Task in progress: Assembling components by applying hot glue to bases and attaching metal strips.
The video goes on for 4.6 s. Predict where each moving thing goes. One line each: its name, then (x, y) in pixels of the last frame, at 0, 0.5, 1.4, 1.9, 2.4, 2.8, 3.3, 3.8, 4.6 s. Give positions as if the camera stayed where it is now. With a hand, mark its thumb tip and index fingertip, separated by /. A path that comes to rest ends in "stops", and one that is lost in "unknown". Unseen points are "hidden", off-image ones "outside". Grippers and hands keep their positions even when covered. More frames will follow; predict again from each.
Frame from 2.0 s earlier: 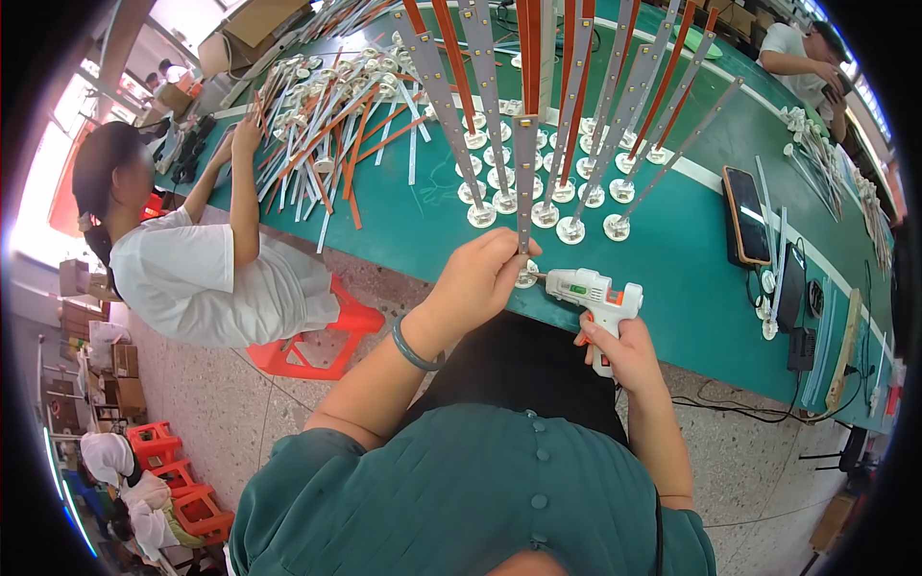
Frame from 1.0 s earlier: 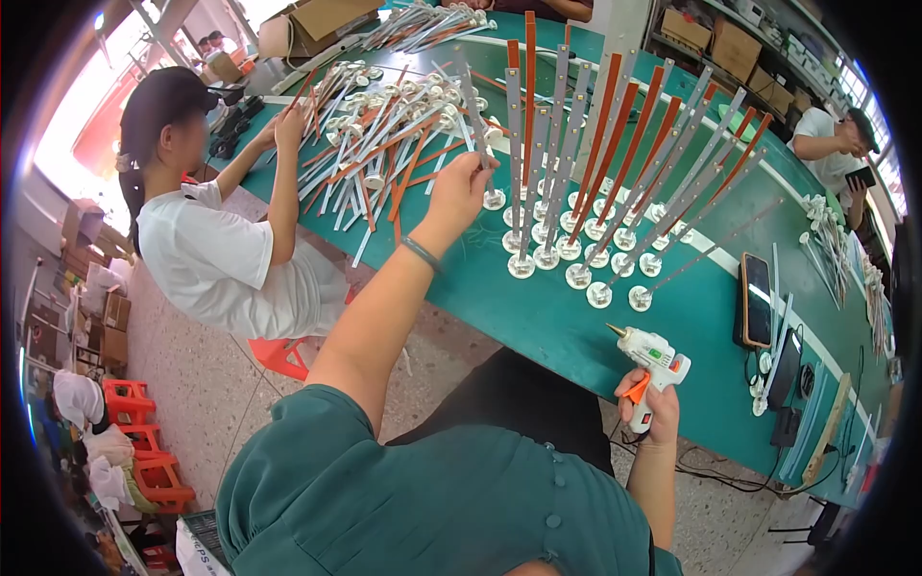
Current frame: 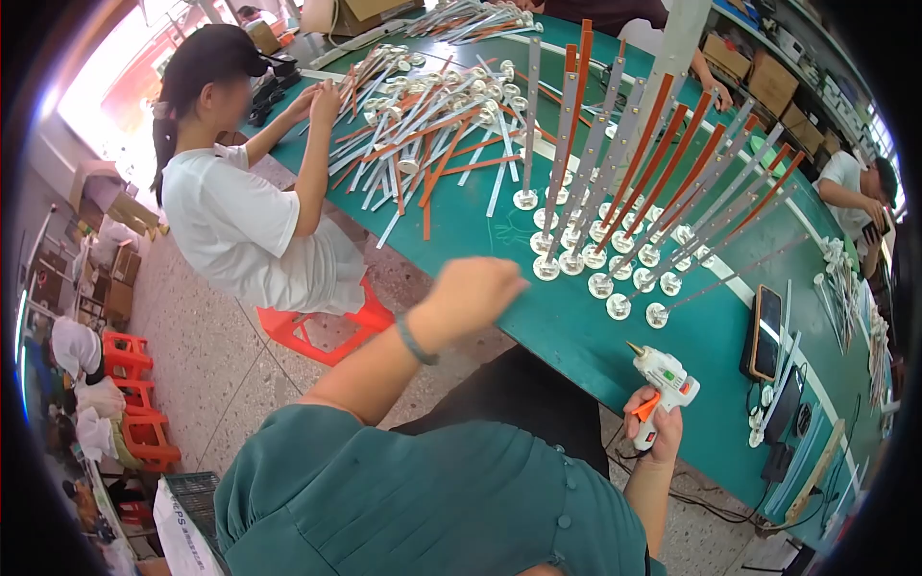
white hot glue gun: (664, 380) (670, 381) (674, 385) (647, 382) (615, 369) (612, 364) (614, 364) (636, 374) (626, 375)
metal LED strip on round white base: hidden hidden (391, 173) (575, 252) (599, 290) (609, 278) (610, 269) (566, 288) (645, 286)
left hand: (510, 280)/(502, 273) (466, 172)/(466, 160) (379, 110)/(395, 94) (559, 303)/(565, 295) (566, 329)/(566, 320) (565, 328)/(567, 322) (569, 327)/(569, 320) (570, 325)/(576, 320) (574, 333)/(590, 330)
right hand: (662, 408)/(648, 393) (668, 412)/(654, 395) (669, 412)/(655, 394) (636, 411)/(628, 395) (602, 393)/(596, 387) (599, 385)/(593, 383) (601, 386)/(595, 388) (628, 398)/(621, 388) (611, 395)/(606, 392)

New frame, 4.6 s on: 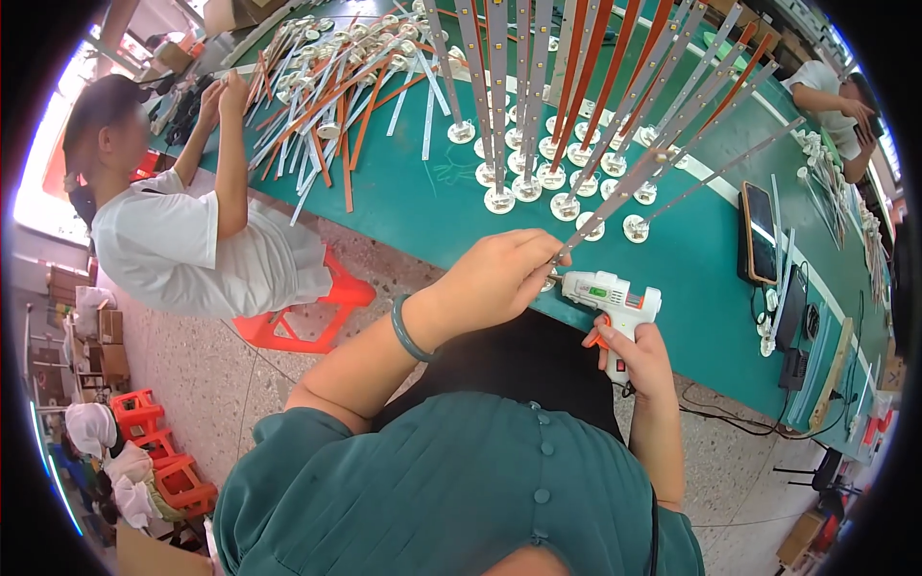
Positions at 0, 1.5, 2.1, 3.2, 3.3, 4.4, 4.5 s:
white hot glue gun: (615, 301) (678, 307) (677, 313) (685, 320) (683, 320) (644, 321) (643, 320)
metal LED strip on round white base: (612, 202) (692, 173) (699, 191) stops
metal LED strip on round white base: hidden hidden hidden (346, 83) (341, 88) (550, 185) (519, 227)
left hand: (545, 267)/(562, 260) (624, 230)/(643, 208) (576, 265)/(596, 219) (389, 54)/(399, 56) (374, 63)/(388, 64) (540, 265)/(555, 257) (538, 258)/(554, 249)
right hand: (603, 326)/(597, 323) (676, 334)/(661, 323) (673, 344)/(657, 330) (686, 354)/(669, 334) (686, 354)/(669, 335) (632, 356)/(623, 339) (632, 354)/(623, 337)

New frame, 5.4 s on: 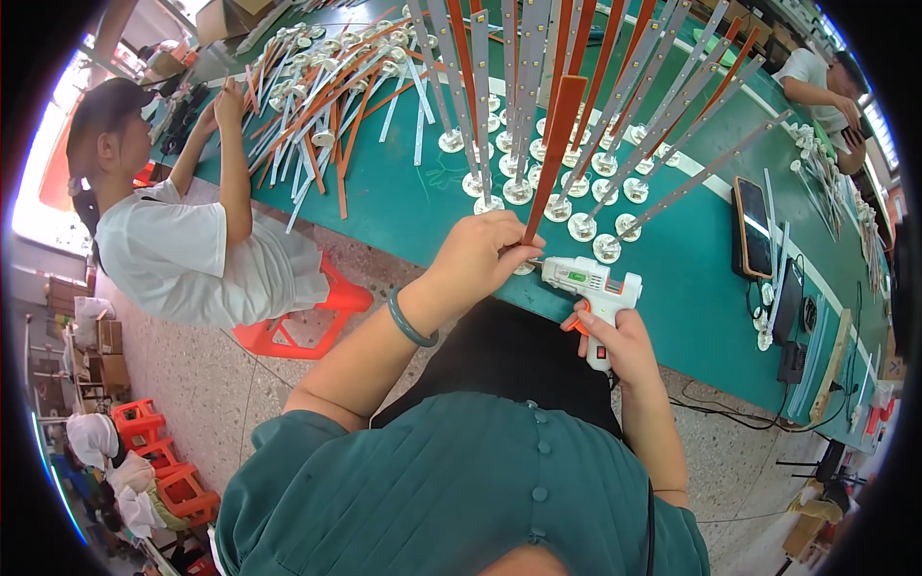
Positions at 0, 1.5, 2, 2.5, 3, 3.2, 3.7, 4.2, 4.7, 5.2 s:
white hot glue gun: (595, 285) (593, 285) (597, 285) (606, 288) (620, 288) (622, 288) (628, 287) stops
metal LED strip on round white base: (550, 170) (550, 177) (551, 179) (492, 174) (437, 72) (438, 69) (437, 83) stops
metal LED strip on round white base: hidden hidden hidden hidden hidden hidden hidden (396, 80) (324, 14) (348, 178)
left hand: (533, 250)/(537, 242) (524, 257)/(536, 251) (526, 258)/(538, 251) (480, 248)/(495, 236) (451, 147)/(454, 132) (449, 152)/(449, 131) (432, 106)/(431, 87) (406, 81)/(413, 76) (306, 9)/(305, 8) (344, 172)/(336, 150)
right hand: (585, 312)/(577, 308) (583, 311)/(576, 309) (587, 308)/(581, 308) (599, 311)/(590, 305) (616, 317)/(604, 306) (618, 318)/(605, 306) (628, 320)/(611, 306) (641, 323)/(621, 310) stops

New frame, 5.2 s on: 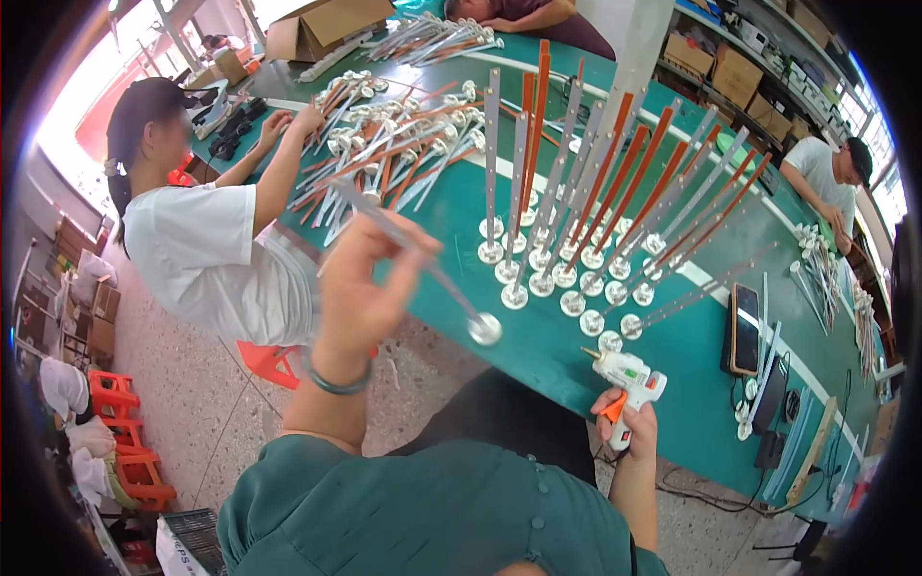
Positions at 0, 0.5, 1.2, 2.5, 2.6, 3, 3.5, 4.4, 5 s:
white hot glue gun: (630, 379) (632, 389) (590, 381) (601, 383) (596, 382) (594, 379) (597, 380) (625, 383) (630, 383)
metal LED strip on round white base: (415, 252) (533, 293) (567, 290) (577, 276) (577, 279) (575, 279) (574, 279) (441, 128) (504, 134)
left hand: (411, 246)/(410, 226) (530, 327)/(540, 294) (538, 343)/(541, 337) (545, 345)/(560, 337) (544, 345)/(562, 337) (545, 347)/(564, 341) (545, 348)/(564, 341) (460, 177)/(465, 166) (501, 177)/(504, 168)
right hand: (630, 408)/(613, 392) (622, 417)/(612, 400) (577, 404)/(573, 394) (588, 405)/(583, 400) (585, 405)/(580, 400) (583, 403)/(577, 400) (586, 403)/(582, 400) (620, 412)/(607, 399) (629, 411)/(615, 398)

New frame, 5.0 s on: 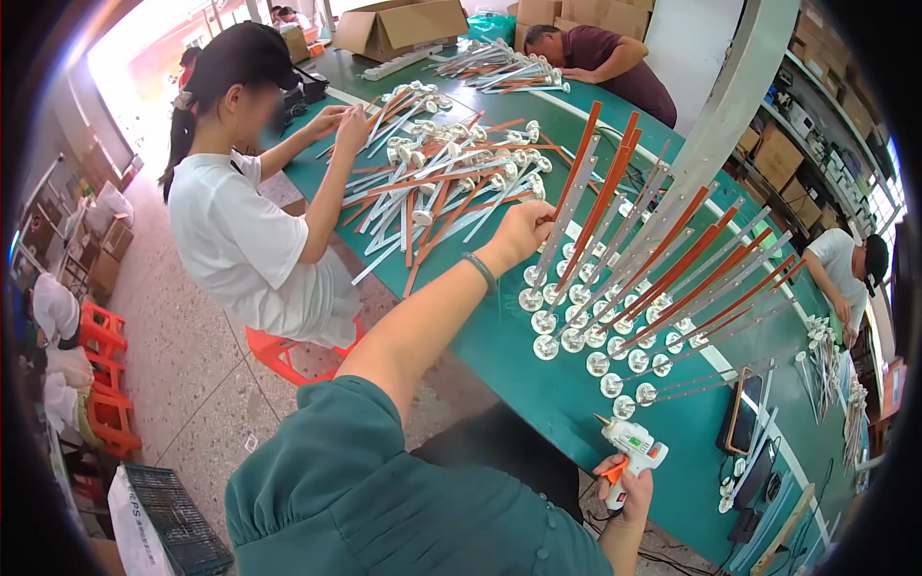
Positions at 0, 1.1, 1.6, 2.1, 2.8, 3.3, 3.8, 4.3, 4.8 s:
white hot glue gun: (634, 446) (636, 448) (635, 443) (619, 449) (608, 435) stops
metal LED strip on round white base: hidden (449, 118) (519, 281) (599, 333) (622, 339) (622, 332) (597, 337) (610, 345) (611, 344)
left hand: (552, 227)/(556, 217) (434, 147)/(428, 149) (547, 383)/(552, 371) (569, 396)/(572, 390) (571, 398)/(566, 392) (570, 395)/(572, 390) (566, 394)/(574, 394) stops
right hand: (628, 472)/(617, 458) (631, 471)/(618, 457) (624, 471)/(614, 455) (602, 468)/(600, 458) (592, 453)/(586, 449) (595, 453)/(591, 450) (598, 461)/(593, 455) (593, 456)/(588, 453) (589, 460)/(585, 458)

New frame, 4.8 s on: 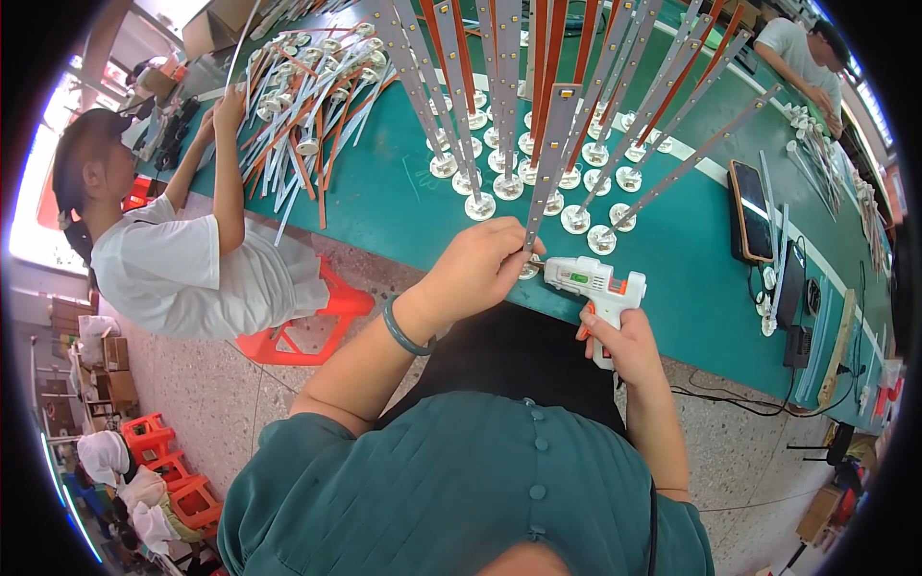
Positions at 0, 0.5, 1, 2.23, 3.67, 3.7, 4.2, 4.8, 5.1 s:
white hot glue gun: (598, 285) (603, 285) (634, 281) (643, 281) (630, 294) (627, 296) (590, 286) (585, 281) (588, 278)
metal LED strip on round white base: (547, 173) (544, 209) (348, 73) hidden hidden hidden hidden hidden hidden
metal LED strip on round white base: hidden hidden hidden (313, 71) (528, 161) (542, 157) (540, 188) (540, 167) (526, 160)
left hand: (524, 253)/(536, 251) (516, 256)/(529, 253) (385, 122)/(390, 112) (331, 86)/(325, 81) (513, 241)/(522, 227) (516, 243)/(523, 230) (514, 250)/(519, 242) stops
right hand: (586, 317)/(583, 315) (592, 317)/(589, 310) (629, 313)/(617, 299) (645, 316)/(628, 301) (622, 330)/(610, 313) (618, 331)/(607, 315) (579, 318)/(575, 309) (574, 310)/(572, 309) (578, 309)/(575, 309)

